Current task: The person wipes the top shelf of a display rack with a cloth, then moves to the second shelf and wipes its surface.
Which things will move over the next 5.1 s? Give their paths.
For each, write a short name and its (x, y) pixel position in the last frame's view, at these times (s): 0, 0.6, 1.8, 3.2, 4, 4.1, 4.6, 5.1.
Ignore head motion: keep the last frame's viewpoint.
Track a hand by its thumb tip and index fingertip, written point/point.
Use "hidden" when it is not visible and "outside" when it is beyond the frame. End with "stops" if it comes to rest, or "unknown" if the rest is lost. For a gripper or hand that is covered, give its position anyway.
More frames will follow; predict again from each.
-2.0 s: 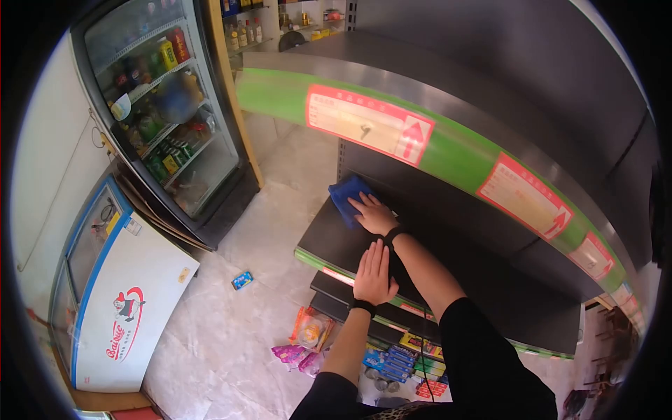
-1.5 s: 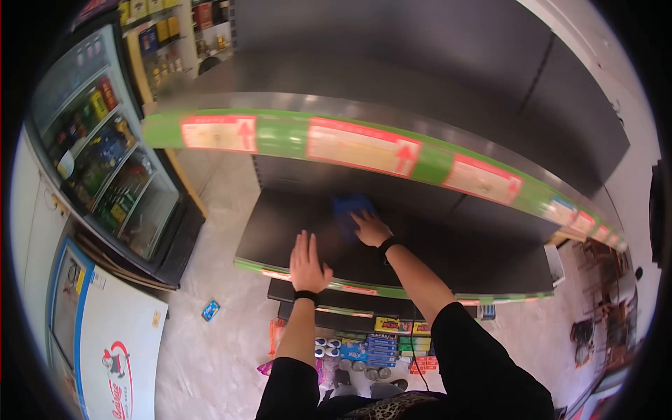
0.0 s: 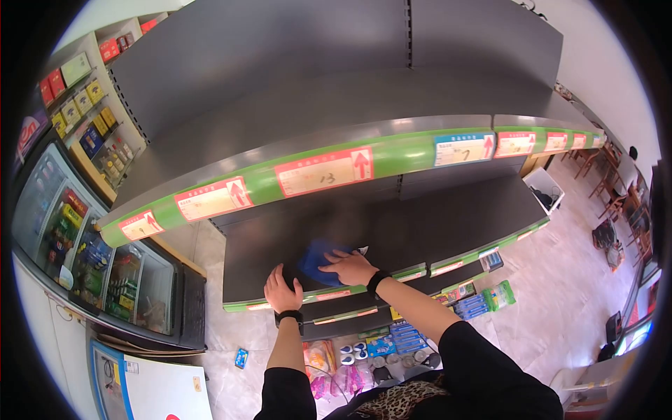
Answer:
blue cleaning cloth: (323, 261) (272, 268) (429, 219) (356, 258) (250, 282) (245, 284) (227, 263) (228, 250)
left hand: (295, 280)/(280, 264) (294, 279)/(274, 262) (294, 283)/(287, 269) (294, 282)/(287, 268) (297, 282)/(266, 266) (297, 282)/(268, 265) (297, 284)/(275, 261) (298, 284)/(276, 263)
right hand: (341, 272)/(321, 269) (296, 276)/(278, 274) (429, 227)/(424, 217) (373, 272)/(354, 265) (267, 282)/(259, 283) (266, 282)/(254, 285) (244, 267)/(227, 267) (237, 262)/(225, 250)

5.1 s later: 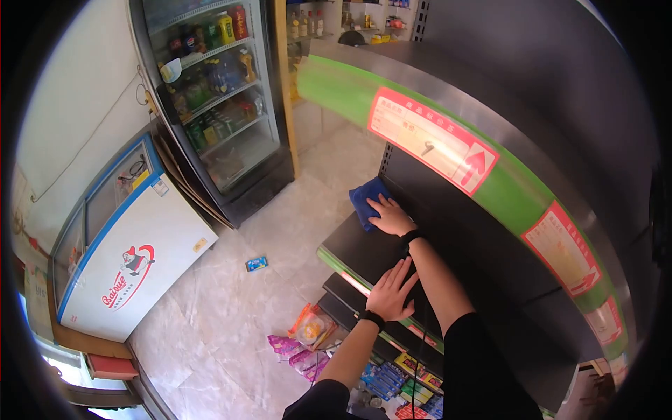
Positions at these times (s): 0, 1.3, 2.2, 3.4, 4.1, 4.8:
blue cleaning cloth: (371, 202) (495, 337) (527, 340) (561, 395) (556, 376) (520, 338)
left hand: (411, 303)/(417, 270) (407, 295)/(412, 282) (405, 291)/(412, 278) (522, 370)/(521, 364) (518, 368)/(517, 364) (517, 367)/(518, 361)
right hand: (369, 221)/(367, 198) (479, 349)/(495, 332) (517, 347)/(524, 331) (552, 402)/(560, 390) (548, 385)/(552, 372) (516, 349)/(519, 335)

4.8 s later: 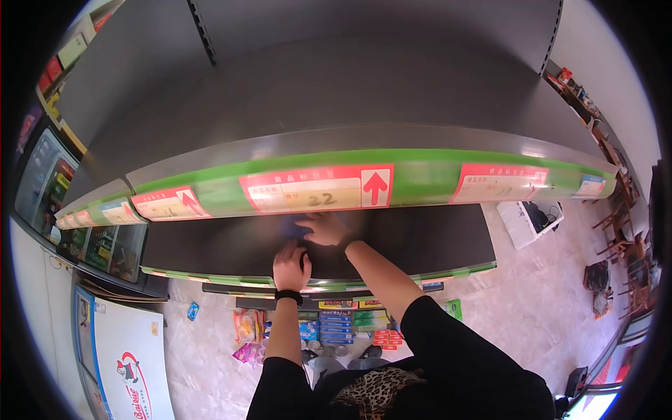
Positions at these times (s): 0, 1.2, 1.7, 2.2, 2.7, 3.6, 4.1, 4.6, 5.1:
blue cleaning cloth: (299, 226) (476, 208) (485, 235) (471, 241) (345, 257) (454, 217) (493, 237) (466, 243) (335, 257)
left hand: (304, 256)/(303, 250) (304, 256)/(304, 250) (302, 257)/(304, 252) (303, 256)/(302, 247) (299, 256)/(291, 235) (299, 257)/(294, 238) (300, 257)/(294, 239) (300, 257)/(294, 239) (294, 258)/(282, 241)
right hand: (307, 238)/(296, 224) (472, 221)/(475, 201) (487, 254)/(482, 231) (467, 261)/(461, 247) (342, 280)/(330, 272) (444, 228)/(442, 211) (495, 249)/(494, 232) (477, 260)/(460, 250) (343, 275)/(324, 275)

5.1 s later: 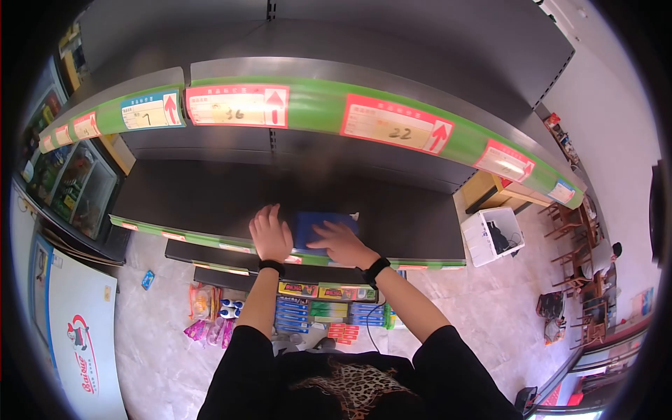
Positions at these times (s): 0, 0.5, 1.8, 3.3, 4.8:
blue cleaning cloth: (322, 231) (285, 208) (232, 183) (450, 216) (330, 226)
left hand: (284, 224)/(277, 205) (284, 226)/(273, 204) (289, 229)/(286, 229) (285, 228)/(284, 228) (285, 225)/(283, 214)
right hand: (327, 249)/(308, 247) (287, 231)/(277, 225) (237, 206)/(224, 192) (449, 225)/(443, 215) (334, 244)/(315, 239)

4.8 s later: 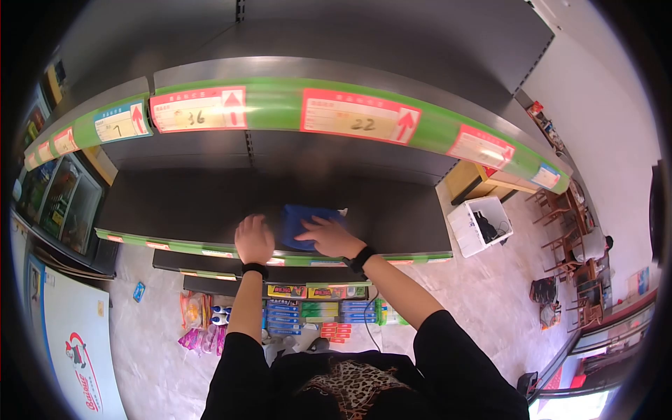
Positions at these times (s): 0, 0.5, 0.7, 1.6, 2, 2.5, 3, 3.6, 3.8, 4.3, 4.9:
blue cleaning cloth: (311, 226) (267, 193) (261, 183) (321, 185) (400, 191) (440, 207) (445, 227) (438, 227) (404, 230) (309, 230) (279, 198)
right hand: (316, 244)/(296, 240) (268, 212)/(255, 205) (265, 200)/(250, 190) (322, 199)/(309, 188) (399, 207)/(391, 190) (439, 222)/(437, 203) (451, 245)/(442, 227) (437, 248)/(428, 232) (402, 253)/(390, 242) (316, 255)/(301, 253) (275, 219)/(263, 210)

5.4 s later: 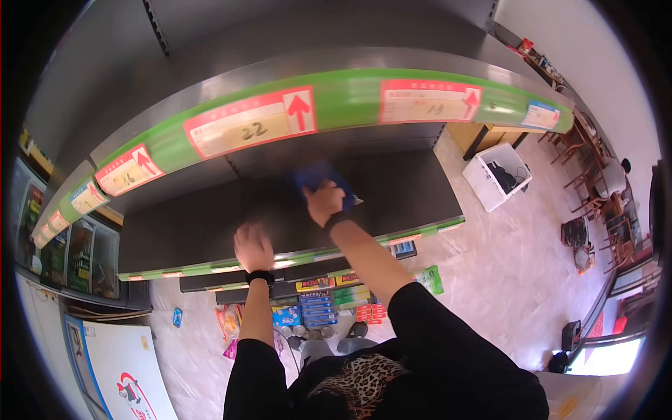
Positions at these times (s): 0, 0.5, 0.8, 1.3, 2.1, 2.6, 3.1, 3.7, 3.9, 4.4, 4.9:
blue cleaning cloth: (323, 185) (440, 185) (442, 191) (407, 200) (266, 215) (233, 210) (264, 186) (419, 173) (437, 178) (477, 216) (516, 240)
left hand: (262, 234)/(259, 227) (260, 234)/(261, 231) (260, 234)/(261, 231) (260, 234)/(262, 231) (259, 234)/(243, 220) (260, 235)/(233, 219) (260, 234)/(244, 216) (260, 235)/(249, 219) stops
right hand: (312, 197)/(307, 188) (435, 197)/(425, 182) (441, 213)/(429, 197) (409, 218)/(399, 218) (273, 238)/(267, 239) (240, 227)/(235, 225) (263, 207)/(253, 196) (413, 186)/(404, 170) (441, 194)/(428, 179) (481, 221)/(478, 206) (523, 249)/(529, 233)

